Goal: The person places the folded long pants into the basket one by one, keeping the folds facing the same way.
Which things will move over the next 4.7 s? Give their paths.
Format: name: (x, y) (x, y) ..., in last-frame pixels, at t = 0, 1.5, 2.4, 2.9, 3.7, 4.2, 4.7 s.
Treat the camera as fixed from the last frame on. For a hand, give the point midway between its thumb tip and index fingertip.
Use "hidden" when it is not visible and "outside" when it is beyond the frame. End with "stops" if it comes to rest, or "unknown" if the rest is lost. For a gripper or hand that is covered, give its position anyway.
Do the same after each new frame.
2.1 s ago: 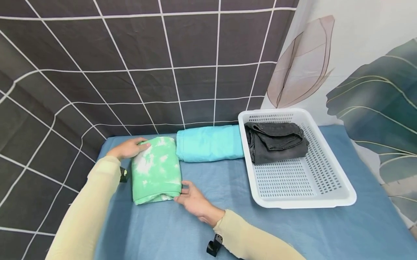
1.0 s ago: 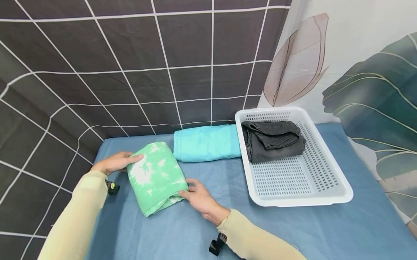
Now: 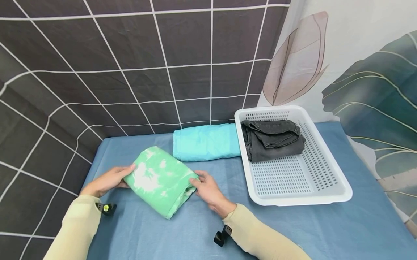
folded green tie-dye pants: (161, 181) (163, 188) (163, 190) stops
left hand: (138, 170) (131, 185) (134, 194) (134, 194) (137, 199) (136, 200) (133, 201)
right hand: (194, 176) (195, 174) (196, 174) (197, 172) (199, 170) (202, 169) (202, 167)

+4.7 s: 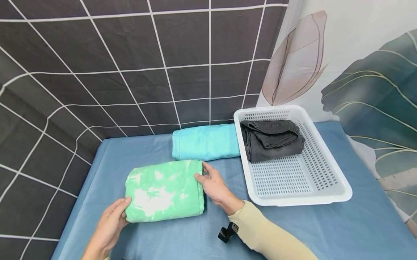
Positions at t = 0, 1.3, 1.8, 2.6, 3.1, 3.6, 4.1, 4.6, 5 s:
folded green tie-dye pants: (165, 191) (170, 188) (176, 185) (185, 183) (189, 181) (192, 181) (197, 179) (204, 176) (206, 176)
left hand: (132, 202) (137, 198) (142, 196) (149, 194) (151, 193) (155, 193) (158, 192) (166, 188) (169, 188)
right hand: (202, 168) (211, 161) (217, 158) (227, 155) (231, 155) (234, 155) (239, 154) (247, 150) (250, 149)

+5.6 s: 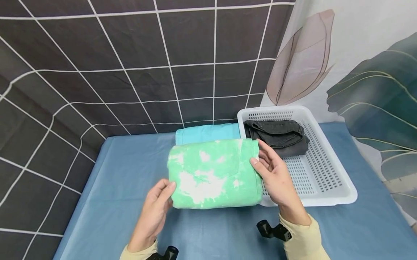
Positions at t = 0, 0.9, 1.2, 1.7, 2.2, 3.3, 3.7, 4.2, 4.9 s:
folded green tie-dye pants: (215, 175) (224, 174) (227, 174) (231, 172) (236, 170) (249, 169) (253, 169) (258, 168) (267, 170)
left hand: (177, 187) (187, 186) (190, 184) (195, 183) (201, 182) (214, 181) (218, 181) (223, 182) (232, 180)
right hand: (258, 149) (267, 149) (269, 149) (275, 148) (280, 147) unknown

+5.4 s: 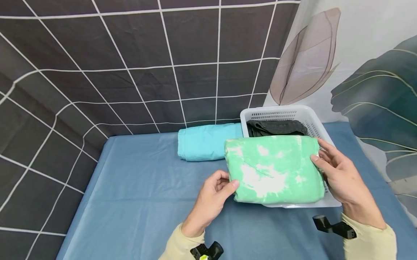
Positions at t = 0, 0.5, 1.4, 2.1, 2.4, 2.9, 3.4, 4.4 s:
folded green tie-dye pants: (274, 170) (282, 171) (291, 169) (298, 169) (300, 169) (298, 169) stops
left hand: (240, 181) (248, 183) (259, 179) (267, 180) (271, 180) (272, 177) (273, 181) (275, 182)
right hand: (318, 147) (327, 147) (336, 146) (339, 148) (339, 147) (330, 148) (324, 148) (321, 150)

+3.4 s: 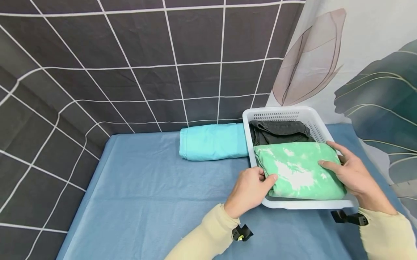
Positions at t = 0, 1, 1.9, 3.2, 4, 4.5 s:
left hand: (275, 182) (277, 183) (279, 178) (278, 181) (267, 179) (250, 173)
right hand: (327, 150) (324, 151) (323, 153) (323, 159) (317, 157) (303, 155)

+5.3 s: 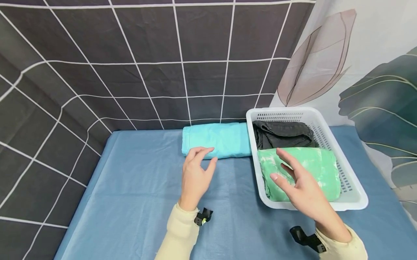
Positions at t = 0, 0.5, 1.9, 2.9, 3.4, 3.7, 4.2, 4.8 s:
folded light blue pants: (216, 141) (216, 141) (216, 141) (216, 140) (215, 143) (214, 144) (211, 148) (208, 155)
left hand: (218, 154) (202, 149) (192, 150) (190, 147) (188, 148) (184, 149) (179, 149) (175, 149)
right hand: (278, 161) (262, 167) (233, 161) (245, 153) stops

